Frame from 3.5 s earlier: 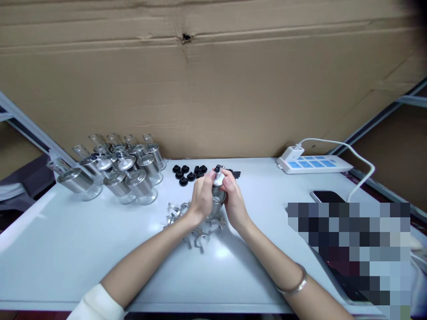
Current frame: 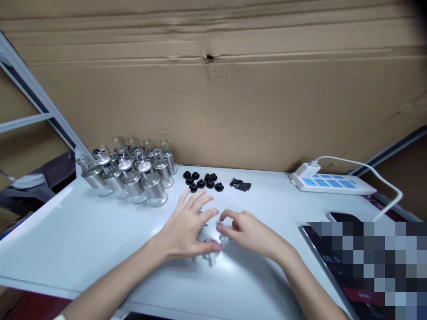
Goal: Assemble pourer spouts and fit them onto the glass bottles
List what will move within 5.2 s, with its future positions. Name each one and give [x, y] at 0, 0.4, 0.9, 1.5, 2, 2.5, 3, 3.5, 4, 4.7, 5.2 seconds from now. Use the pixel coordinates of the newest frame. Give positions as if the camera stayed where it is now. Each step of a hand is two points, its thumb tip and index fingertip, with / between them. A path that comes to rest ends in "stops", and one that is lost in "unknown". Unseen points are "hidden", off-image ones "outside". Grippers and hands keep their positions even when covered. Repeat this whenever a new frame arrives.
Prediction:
silver metal pourer spout: [223, 234] [218, 235] [213, 238] [220, 217] [214, 225] [218, 234] [219, 230] [220, 227] [220, 224] stops
left hand: [217, 246]/[214, 214] [211, 262]/[211, 227] [208, 239]/[210, 233] [220, 211]/[221, 215] [219, 219]/[215, 219] [224, 229]/[213, 229] [225, 233]/[221, 230] [227, 235]/[225, 229] [225, 234]/[221, 228] stops
right hand: [219, 226]/[221, 226] [217, 248]/[214, 239] [216, 242]/[208, 240] [225, 227]/[220, 220] [217, 225]/[220, 224] [224, 215]/[224, 221] [219, 219]/[224, 229] [221, 214]/[226, 225] [243, 201]/[241, 204] [244, 225]/[244, 223] [245, 220]/[242, 220]

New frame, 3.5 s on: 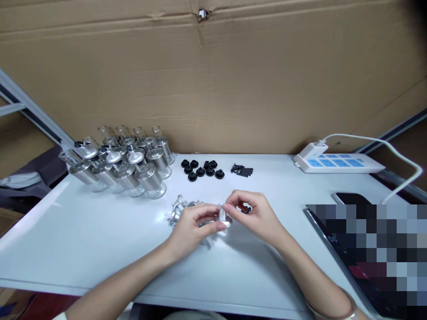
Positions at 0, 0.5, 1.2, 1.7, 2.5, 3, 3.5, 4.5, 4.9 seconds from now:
small black spout tip: hidden hidden hidden hidden [231, 199] [229, 204] [229, 205] [231, 208] [232, 210]
right hand: [222, 204]/[228, 214] [245, 188]/[243, 191] [247, 212]/[246, 210] [247, 207]/[245, 207] [230, 201]/[222, 198] [229, 206]/[221, 201] [230, 204]/[220, 198] [231, 207]/[227, 207] [232, 209]/[228, 209]

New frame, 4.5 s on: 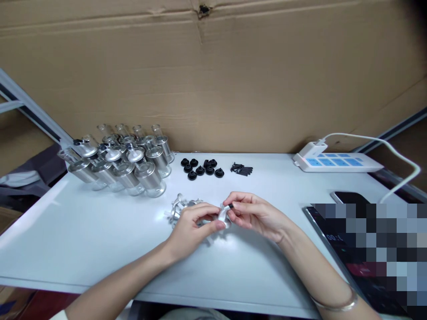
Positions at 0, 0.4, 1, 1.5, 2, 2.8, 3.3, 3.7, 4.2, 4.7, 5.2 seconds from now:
silver metal pourer spout: [224, 216] [224, 217] [221, 208] [221, 213] [225, 205] [227, 203] [236, 193] [234, 192] [228, 195] stops
black ribbed stopper: [191, 175] [191, 175] [191, 175] [191, 175] [193, 176] [192, 173] [217, 193] stops
left hand: [227, 222]/[227, 220] [226, 223]/[228, 221] [224, 216]/[226, 214] [226, 221]/[228, 214] [191, 175]/[195, 168] [193, 173]/[195, 170] [212, 196]/[212, 192] [212, 198]/[213, 195] [211, 198]/[209, 194] [210, 197]/[211, 190] [214, 202]/[217, 193]
right hand: [230, 205]/[226, 205] [231, 207]/[227, 207] [227, 198]/[220, 199] [217, 207]/[219, 207] [223, 199]/[225, 200] [227, 196]/[228, 198] [238, 187]/[238, 188] [238, 186]/[240, 188] [231, 194]/[231, 192] stops

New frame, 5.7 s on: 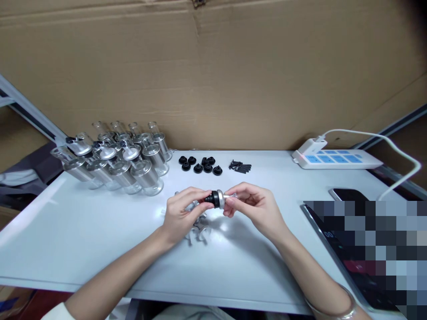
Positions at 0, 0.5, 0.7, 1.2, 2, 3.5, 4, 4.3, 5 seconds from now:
silver metal pourer spout: [223, 198] [222, 201] [222, 201] [221, 200] [217, 190] [213, 201] [215, 201] [218, 189] [213, 200]
black ribbed stopper: [213, 198] [214, 201] [214, 201] [213, 200] [217, 195] [214, 207] [215, 207] [218, 200] [214, 209]
left hand: [212, 203]/[216, 196] [213, 206]/[217, 198] [213, 207]/[217, 198] [214, 206]/[217, 196] [210, 203]/[216, 189] [212, 216]/[208, 208] [212, 215]/[209, 208] [213, 207]/[216, 191] [214, 194]/[210, 197]
right hand: [224, 199]/[225, 199] [223, 200]/[225, 201] [223, 201]/[224, 202] [222, 198]/[221, 200] [218, 202]/[218, 190] [218, 215]/[214, 205] [216, 214]/[215, 203] [216, 206]/[222, 194] [216, 214]/[214, 200]

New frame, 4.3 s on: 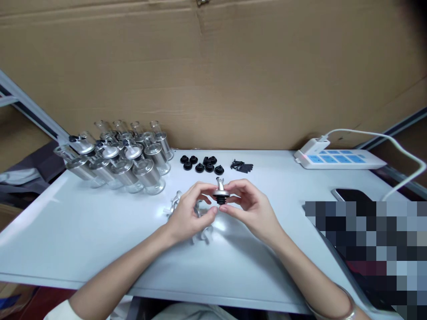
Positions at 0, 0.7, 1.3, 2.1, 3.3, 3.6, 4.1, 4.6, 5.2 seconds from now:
silver metal pourer spout: [221, 188] [215, 199] [217, 203] [221, 207] [220, 207] [220, 207] [219, 207] [220, 208] [215, 204]
small black spout tip: hidden [208, 186] [211, 189] hidden [213, 195] stops
black ribbed stopper: [221, 199] [217, 209] [218, 214] [221, 219] [220, 219] [220, 218] [219, 218] [219, 219] [211, 215]
black spout lid lever: hidden hidden hidden hidden [248, 167] [242, 174] [233, 188] [235, 192] [226, 196]
left hand: [215, 206]/[218, 191] [216, 193]/[213, 197] [219, 197]/[215, 201] [224, 203]/[221, 207] [223, 201]/[219, 208] [223, 200]/[218, 209] [222, 200]/[218, 208] [223, 201]/[219, 207] [220, 200]/[220, 194]
right hand: [219, 206]/[225, 193] [218, 213]/[216, 199] [213, 222]/[211, 185] [214, 225]/[209, 192] [243, 187]/[244, 169] [244, 185]/[239, 173] [237, 190]/[231, 190] [236, 184]/[232, 187] [227, 192]/[221, 189]

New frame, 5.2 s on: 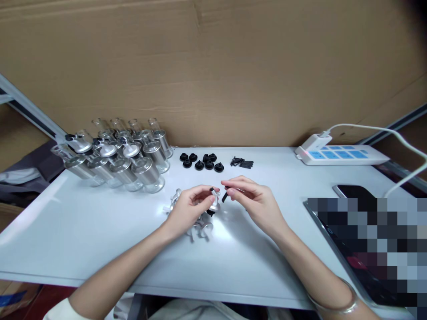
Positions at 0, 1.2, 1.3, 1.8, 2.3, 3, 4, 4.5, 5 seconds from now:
silver metal pourer spout: [214, 202] [217, 210] [217, 210] [214, 201] [214, 200] [214, 200] [218, 184] [218, 187] [219, 189]
black ribbed stopper: [211, 212] [212, 221] [213, 222] [212, 212] [213, 213] [212, 212] [219, 194] [219, 196] [220, 201]
black spout lid lever: [225, 194] [226, 203] [226, 203] [218, 190] [217, 189] [217, 189] [219, 177] stops
left hand: [220, 197]/[219, 192] [222, 207]/[221, 197] [223, 208]/[221, 199] [217, 195]/[210, 188] [215, 193]/[215, 185] [215, 192]/[216, 186] [220, 203]/[216, 188] [219, 204]/[218, 192] [217, 204]/[220, 191]
right hand: [226, 189]/[220, 186] [221, 197]/[219, 196] [221, 197]/[221, 198] [215, 214]/[212, 183] [218, 213]/[214, 185] [218, 212]/[213, 186] [222, 201]/[220, 189] [222, 202]/[222, 192] [221, 197]/[219, 199]

